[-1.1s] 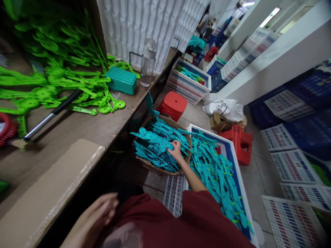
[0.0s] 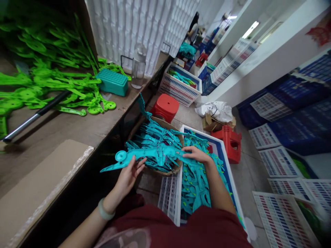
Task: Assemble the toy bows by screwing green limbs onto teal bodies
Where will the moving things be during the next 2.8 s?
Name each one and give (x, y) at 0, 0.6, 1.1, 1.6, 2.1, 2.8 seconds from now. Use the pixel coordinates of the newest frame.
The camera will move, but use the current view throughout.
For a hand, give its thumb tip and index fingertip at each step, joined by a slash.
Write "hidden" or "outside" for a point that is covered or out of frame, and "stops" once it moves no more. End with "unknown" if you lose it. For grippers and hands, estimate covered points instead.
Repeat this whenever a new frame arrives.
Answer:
teal bow body half: (159, 154) (159, 136) (128, 193) (17, 206) outside outside
left hand: (134, 156)/(137, 156) (139, 173)/(139, 172) (34, 166)/(62, 166) unknown
right hand: (183, 156)/(181, 152) (174, 147)/(172, 148) (156, 175)/(152, 172) (41, 179)/(45, 172) outside outside

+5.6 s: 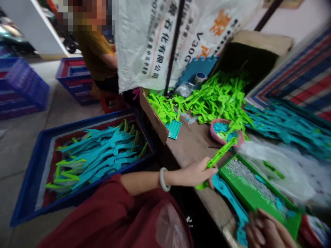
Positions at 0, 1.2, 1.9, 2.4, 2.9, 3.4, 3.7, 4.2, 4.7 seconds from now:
green bow limb: (216, 159) (225, 192) (232, 172) (244, 204) (251, 215) (249, 211) (254, 216) (253, 212) (252, 214)
left hand: (221, 176)/(219, 175) (217, 198)/(220, 202) (230, 180)/(229, 178) (236, 208)/(238, 206) (244, 218)/(243, 210) (244, 215)/(240, 216) (251, 219)/(239, 225) (244, 214)/(237, 219) (243, 216)/(239, 220)
right hand: (256, 210)/(247, 201) (222, 196)/(222, 208) (242, 204)/(251, 188) (269, 212)/(257, 208) (279, 222)/(271, 222) (264, 221)/(264, 228) (260, 222)/(264, 229) (262, 226)/(264, 216) (261, 226)/(257, 225)

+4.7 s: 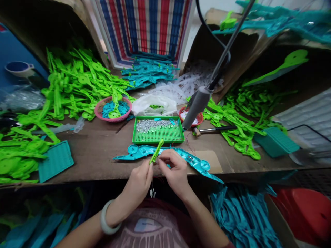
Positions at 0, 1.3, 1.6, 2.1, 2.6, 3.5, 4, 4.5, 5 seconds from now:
teal bow body half: (177, 152) (177, 157) (178, 156) (178, 159) stops
green bow limb: (154, 157) (118, 155) (124, 154) stops
left hand: (152, 165)/(155, 168) (121, 154)/(123, 159) (129, 152)/(129, 158) (129, 150)/(129, 157) (130, 151)/(129, 157) (130, 151)/(128, 156) (129, 151)/(129, 155) (129, 157)/(129, 154) (130, 157)/(128, 156)
right hand: (159, 159)/(157, 163) (154, 164)/(148, 161) (156, 162)/(149, 158) (134, 165)/(135, 155) (136, 163)/(136, 164) (130, 157)/(129, 159) (132, 156)/(131, 158) (131, 156)/(130, 159) (133, 164)/(136, 167)

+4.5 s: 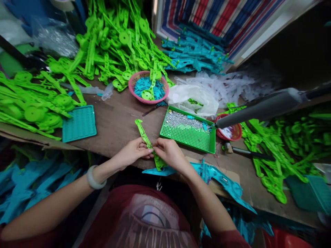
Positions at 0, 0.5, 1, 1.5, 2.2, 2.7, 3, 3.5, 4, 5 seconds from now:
green bow limb: (148, 143) (147, 144) (147, 143) (148, 141) (150, 140) (153, 141) (152, 144) (151, 140) (153, 137) (155, 136)
left hand: (156, 151)/(153, 145) (156, 151)/(151, 147) (157, 149)/(151, 147) (158, 149)/(149, 141) (155, 153)/(161, 153) (164, 163)/(158, 159) (164, 165)/(157, 160) (161, 160)/(159, 158) (167, 156)/(167, 155) (171, 160)/(175, 160)
right hand: (155, 148)/(153, 151) (156, 158)/(157, 162) (159, 161)/(158, 163) (164, 162)/(158, 160) (166, 154)/(160, 155) (166, 159)/(164, 159) (166, 160)/(164, 160) (171, 161)/(165, 162) (176, 157)/(171, 159) (182, 159)/(179, 161)

